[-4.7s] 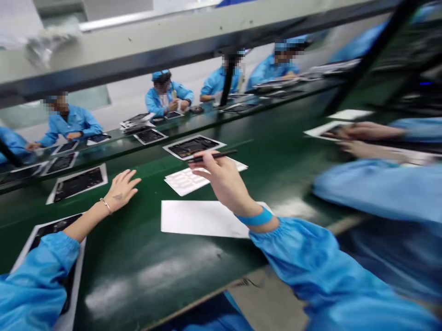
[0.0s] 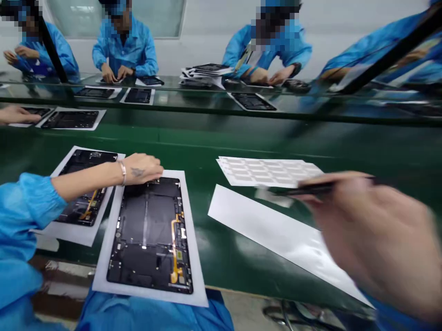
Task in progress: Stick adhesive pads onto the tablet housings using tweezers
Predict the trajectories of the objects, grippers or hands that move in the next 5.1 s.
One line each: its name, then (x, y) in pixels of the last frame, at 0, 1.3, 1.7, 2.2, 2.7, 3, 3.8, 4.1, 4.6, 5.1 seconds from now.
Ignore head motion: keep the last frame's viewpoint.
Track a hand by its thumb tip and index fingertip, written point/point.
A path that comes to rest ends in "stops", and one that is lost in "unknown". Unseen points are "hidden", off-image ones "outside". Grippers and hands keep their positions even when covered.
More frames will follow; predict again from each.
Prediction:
black tweezers: hidden (178, 161) (178, 161) (179, 162) (174, 167) (172, 172) (194, 166) (195, 169) (194, 169) (178, 167)
left hand: (163, 175)/(160, 176) (150, 183)/(153, 183) (150, 182)/(153, 183) (147, 181)/(157, 182) (146, 181)/(156, 182) (147, 182)/(157, 182) (149, 181)/(157, 182) (150, 182)/(159, 183) (149, 182)/(158, 183) (155, 184)/(169, 182)

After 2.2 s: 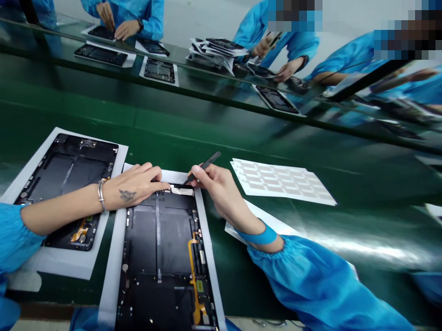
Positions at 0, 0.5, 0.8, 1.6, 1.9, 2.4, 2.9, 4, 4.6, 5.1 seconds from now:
black tweezers: (202, 168) (198, 176) (195, 182) (222, 176) (221, 178) (220, 178) (205, 177) (228, 181) (189, 197) (209, 192)
left hand: (155, 187)/(166, 188) (154, 187)/(165, 187) (155, 188)/(166, 188) (158, 187)/(165, 188) (159, 189)/(169, 189) (157, 188)/(167, 188) (165, 191)/(180, 188) unknown
right hand: (190, 165)/(189, 178) (188, 174)/(183, 182) (183, 182)/(177, 186) (212, 172)/(203, 179) (211, 174)/(204, 182) (210, 174)/(202, 184) (201, 173)/(189, 178) (218, 180)/(206, 184) (190, 201)/(173, 196) (200, 191)/(185, 187)

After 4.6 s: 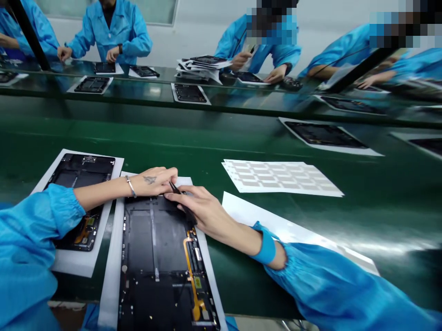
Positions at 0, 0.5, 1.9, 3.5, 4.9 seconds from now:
black tweezers: (182, 200) (198, 193) outside (426, 242) hidden
black tablet housing on white liner: (164, 259) (164, 259) (131, 106) hidden (49, 110)
nearly empty white backing sheet: (294, 234) (294, 234) (294, 234) (264, 222) hidden
left hand: (172, 188)/(173, 186) (149, 188)/(165, 183) (135, 107)/(130, 103) (329, 251)/(351, 259) unknown
right hand: (183, 203)/(167, 200) (190, 193)/(177, 190) outside/(420, 224) (419, 230)/(384, 238) unknown

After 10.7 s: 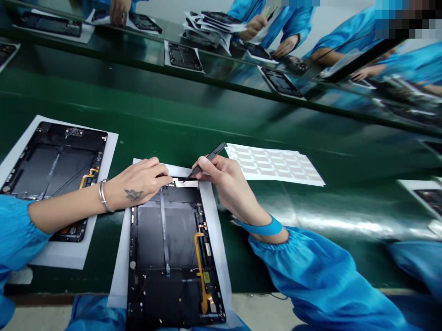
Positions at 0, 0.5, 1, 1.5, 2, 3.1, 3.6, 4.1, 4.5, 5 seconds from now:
black tweezers: (206, 161) (204, 160) (204, 159) (200, 168) (200, 174) (211, 203) (227, 171) (226, 172) (227, 172) (233, 173)
small pale adhesive pad: (186, 183) (188, 182) (193, 181) stops
right hand: (197, 157)/(197, 172) (195, 156)/(193, 169) (194, 156)/(192, 169) (191, 167)/(184, 175) (190, 174)/(183, 180) (199, 200)/(192, 197) (217, 167)/(210, 174) (216, 169)/(208, 174) (215, 170)/(208, 176) (222, 170)/(214, 177)

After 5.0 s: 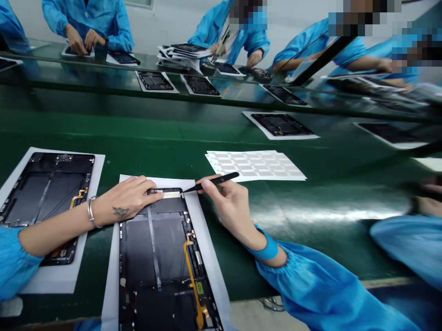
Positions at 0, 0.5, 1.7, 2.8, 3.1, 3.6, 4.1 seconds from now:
black tweezers: (212, 182) (214, 180) (205, 185) (204, 202) (271, 155) (260, 154) (244, 153)
black tablet housing on white liner: (164, 262) (164, 262) (164, 262) (163, 266) (160, 255) (150, 218) (82, 95)
white sheet full of adhesive pads: (256, 165) (256, 165) (256, 165) (256, 165) (256, 165) (256, 165) (267, 157)
left hand: (146, 197)/(162, 196) (159, 196)/(180, 194) (141, 198)/(160, 198) (150, 186)/(153, 184) (143, 180)/(139, 182) (131, 150)/(117, 153) (49, 72)/(59, 112)
right hand: (201, 181)/(197, 188) (201, 177)/(195, 178) (191, 187)/(188, 193) (201, 202)/(187, 199) (255, 154)/(243, 152) (241, 164)/(243, 155) (232, 156)/(232, 154)

